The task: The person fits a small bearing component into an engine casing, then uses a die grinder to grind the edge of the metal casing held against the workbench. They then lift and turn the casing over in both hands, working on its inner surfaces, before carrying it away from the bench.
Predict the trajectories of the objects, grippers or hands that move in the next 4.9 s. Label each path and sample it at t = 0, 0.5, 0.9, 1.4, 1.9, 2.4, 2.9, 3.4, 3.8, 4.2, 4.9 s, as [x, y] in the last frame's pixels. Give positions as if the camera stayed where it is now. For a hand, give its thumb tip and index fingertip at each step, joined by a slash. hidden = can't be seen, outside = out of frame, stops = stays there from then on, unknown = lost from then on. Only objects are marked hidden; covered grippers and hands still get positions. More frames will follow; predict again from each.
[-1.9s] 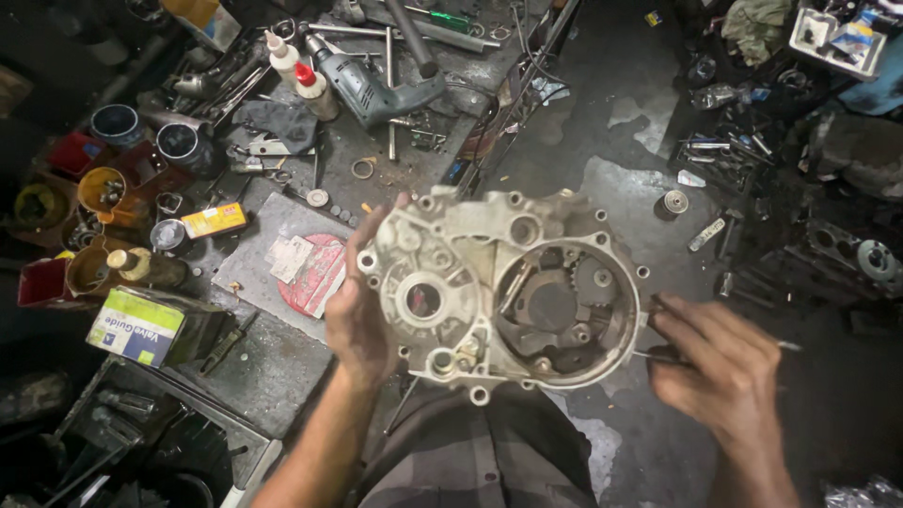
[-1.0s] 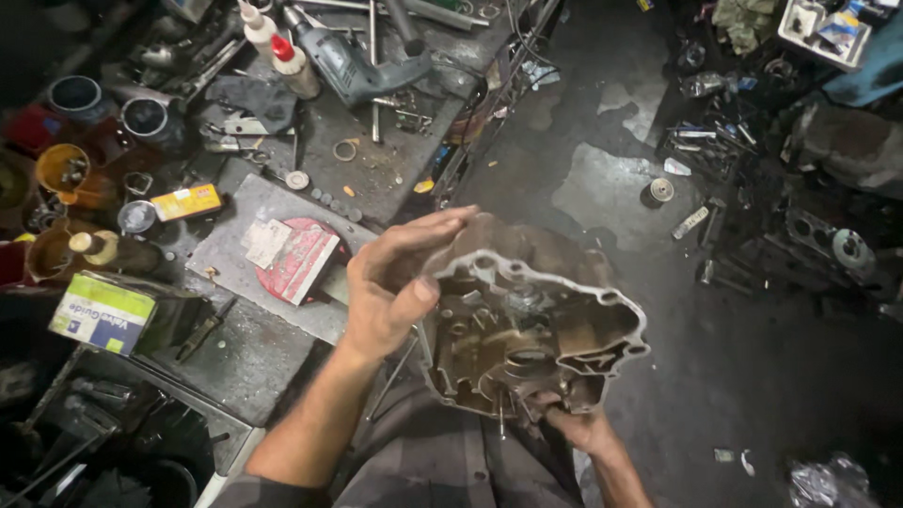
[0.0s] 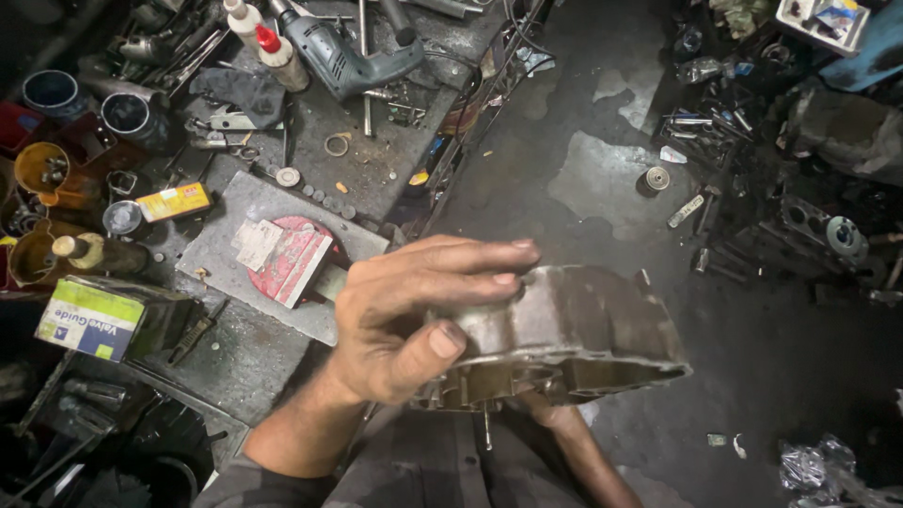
metal engine casing with long studs: [543, 339] [522, 354] [527, 320] [525, 278] [588, 238] [588, 219] [562, 245] [506, 289] [521, 295] [508, 295] [490, 321]
left hand: [453, 338]/[500, 282] [407, 356]/[466, 297] [433, 294]/[476, 249] [441, 197]/[467, 164] [430, 238]/[440, 204] [451, 249]/[463, 235] [418, 260]/[431, 249] [440, 218]/[452, 216] [458, 239]/[450, 218] [427, 254]/[409, 213] [428, 239]/[406, 212]
right hand: [502, 373]/[506, 343] [502, 374]/[519, 328] [502, 368]/[500, 345] [512, 372]/[499, 353] [541, 359]/[534, 326] [573, 329]/[570, 298] [574, 337]/[568, 318] [587, 357]/[586, 344] [612, 340]/[619, 330] [593, 363]/[613, 318] [574, 417]/[577, 428]

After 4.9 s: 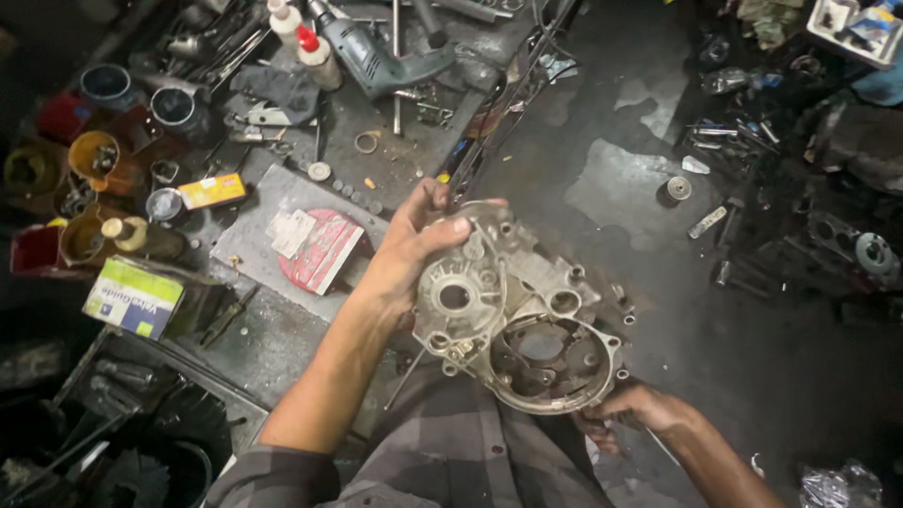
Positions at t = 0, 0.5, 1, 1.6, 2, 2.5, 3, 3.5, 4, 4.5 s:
metal engine casing with long studs: [516, 313] [512, 313] [510, 305] [507, 300] [506, 296] [498, 299] [499, 293] [477, 300] [472, 315] [496, 333]
left hand: [465, 227]/[443, 202] [448, 212]/[452, 186] [442, 193]/[452, 189] [446, 193]/[462, 191] [444, 189]/[455, 188] [424, 173]/[443, 170] [424, 178]/[439, 162] [366, 216]/[431, 184] [347, 256]/[400, 230] [387, 303]/[452, 250]
right hand: [594, 414]/[597, 425] [609, 444]/[567, 443] [641, 418]/[594, 447] [640, 381]/[552, 428] [637, 372]/[553, 423] [596, 418]/[586, 401] [584, 422]/[555, 400] [563, 386]/[571, 343] [566, 364]/[576, 332] [559, 364]/[573, 337]

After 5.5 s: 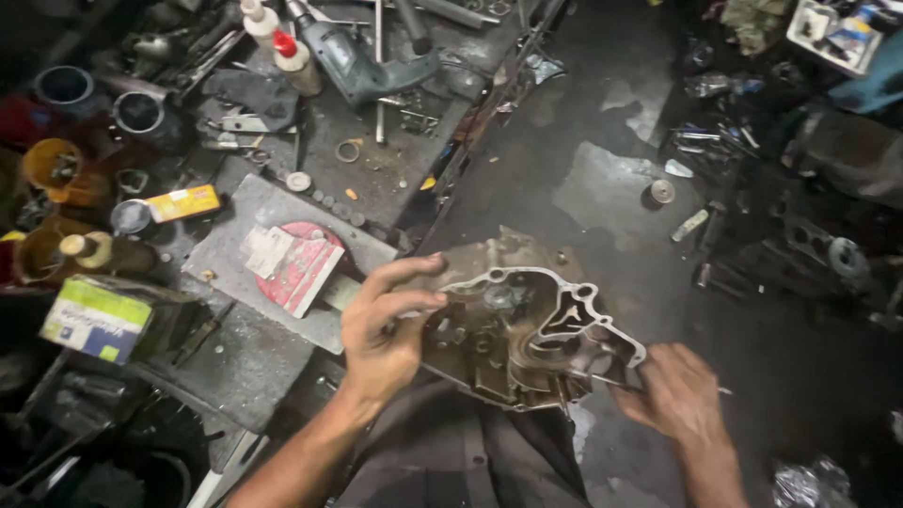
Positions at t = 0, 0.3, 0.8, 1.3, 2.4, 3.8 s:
metal engine casing with long studs: [525, 325] [526, 322] [516, 337] [502, 347] [505, 352] [538, 343]
left hand: [438, 302]/[439, 296] [436, 297]/[454, 279] [481, 351]/[489, 323] [491, 379]/[481, 322] [500, 384]/[495, 326] [526, 419]/[541, 381]
right hand: [624, 374]/[644, 367] [625, 375]/[648, 357] [637, 400]/[644, 377] [618, 411]/[622, 385] [615, 411]/[618, 386] [601, 422]/[618, 406]

